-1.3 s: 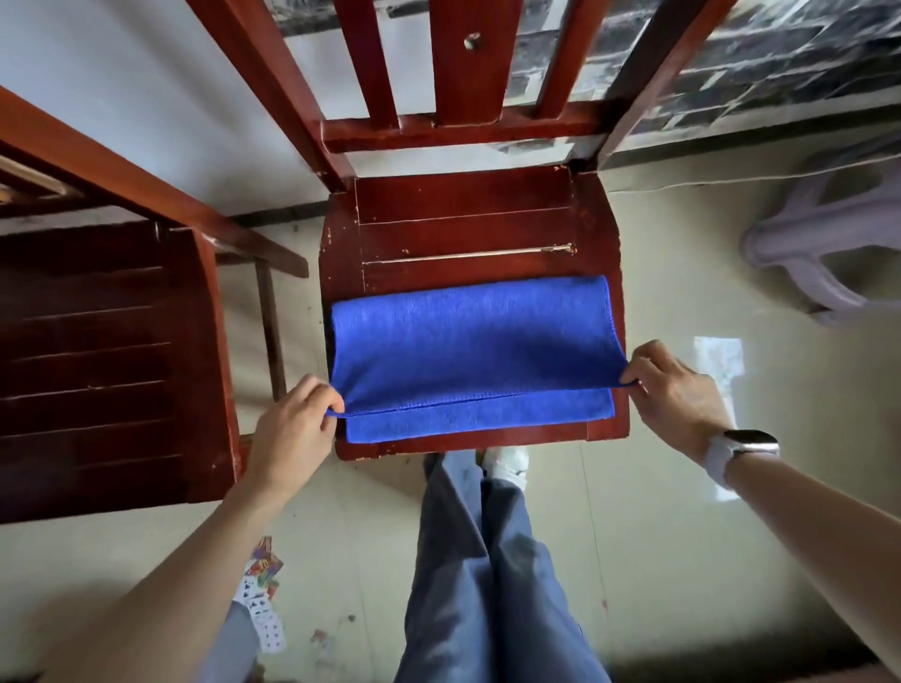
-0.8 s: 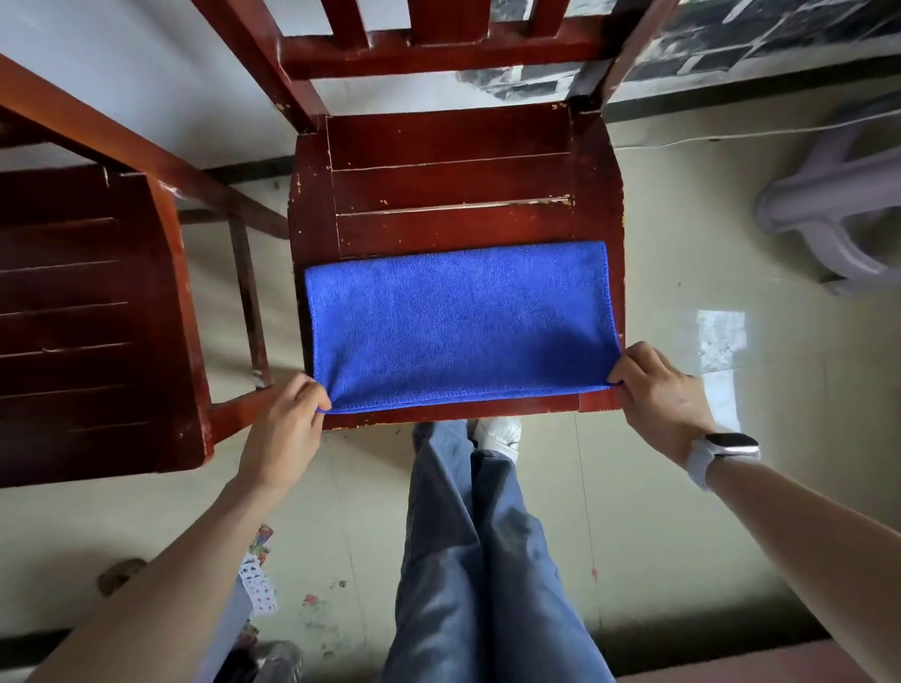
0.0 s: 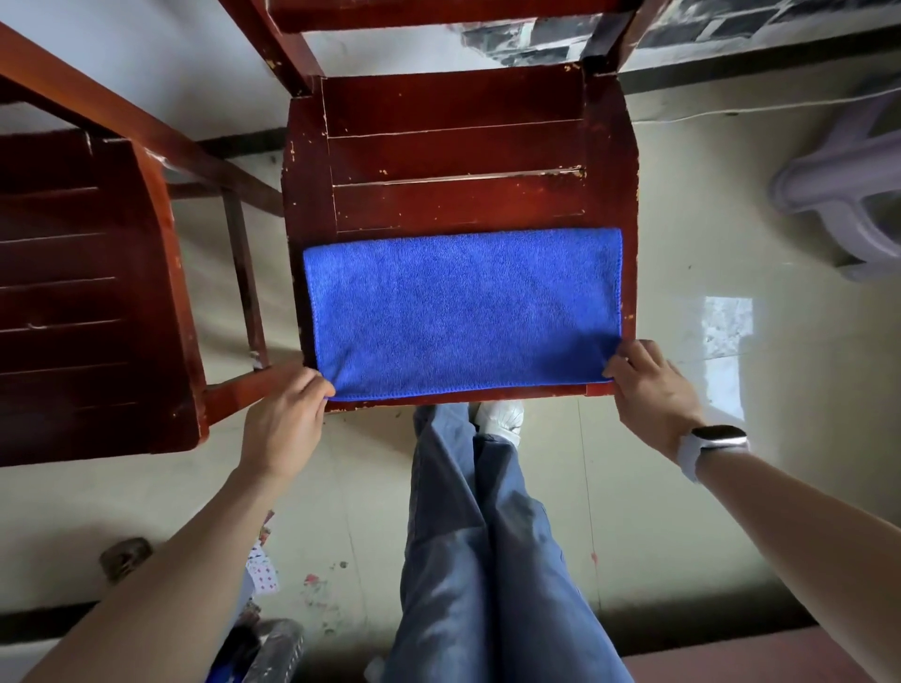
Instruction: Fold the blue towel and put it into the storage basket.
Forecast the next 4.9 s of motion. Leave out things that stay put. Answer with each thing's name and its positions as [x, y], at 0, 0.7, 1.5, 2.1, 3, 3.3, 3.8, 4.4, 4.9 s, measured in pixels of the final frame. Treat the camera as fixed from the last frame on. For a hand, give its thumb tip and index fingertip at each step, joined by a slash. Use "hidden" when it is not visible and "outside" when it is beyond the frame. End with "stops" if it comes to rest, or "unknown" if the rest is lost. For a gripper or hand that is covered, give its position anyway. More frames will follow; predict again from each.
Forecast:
blue towel: [465, 313] [461, 314] [461, 314] [461, 313] [381, 314] [381, 318] [379, 323] [388, 317] [387, 323]
left hand: [316, 406]/[323, 401] [438, 309]/[419, 255] [389, 343]/[360, 293] [387, 354]/[360, 310] [302, 338]/[340, 328] [331, 355]/[334, 356] [310, 376]/[319, 372] [363, 382]/[328, 266] [368, 298]/[349, 227]
right hand: [633, 394]/[617, 379] [476, 296]/[475, 246] [560, 344]/[575, 300] [604, 324]/[605, 334] [345, 325]/[344, 295] [368, 244]/[362, 212] [338, 243]/[351, 233] [422, 383]/[398, 328] [444, 344]/[467, 337]

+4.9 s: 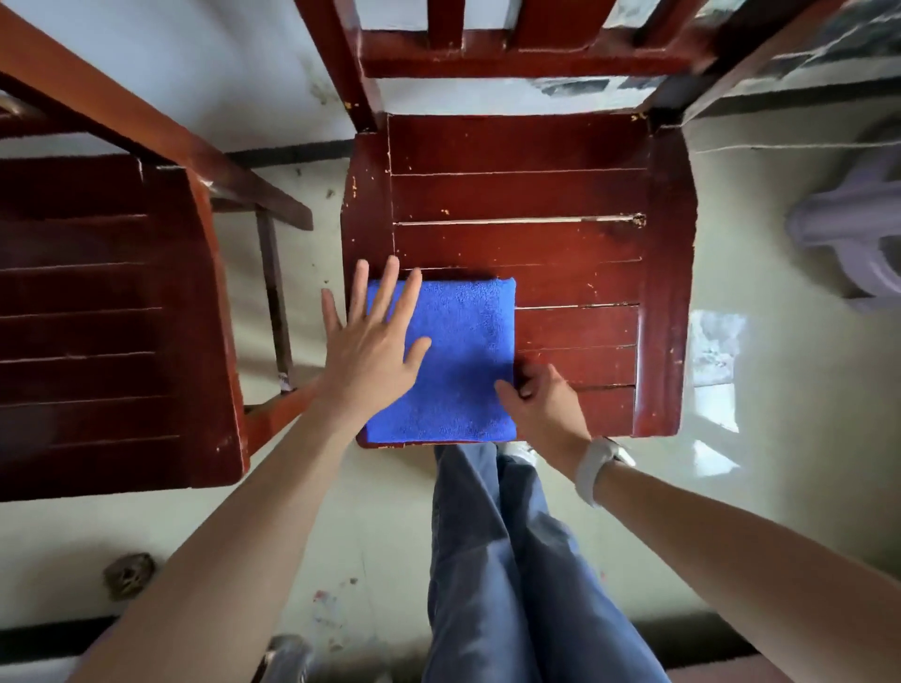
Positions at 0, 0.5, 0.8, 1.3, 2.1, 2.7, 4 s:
blue towel: [439, 360] [518, 320] [516, 321] [565, 330] outside outside outside
left hand: [427, 339]/[412, 268] [436, 314]/[412, 300] [450, 297]/[432, 291] [492, 292]/[490, 274] outside outside outside
right hand: [499, 385]/[519, 377] [626, 274]/[629, 265] [577, 324]/[577, 333] [639, 335]/[639, 311] outside outside outside

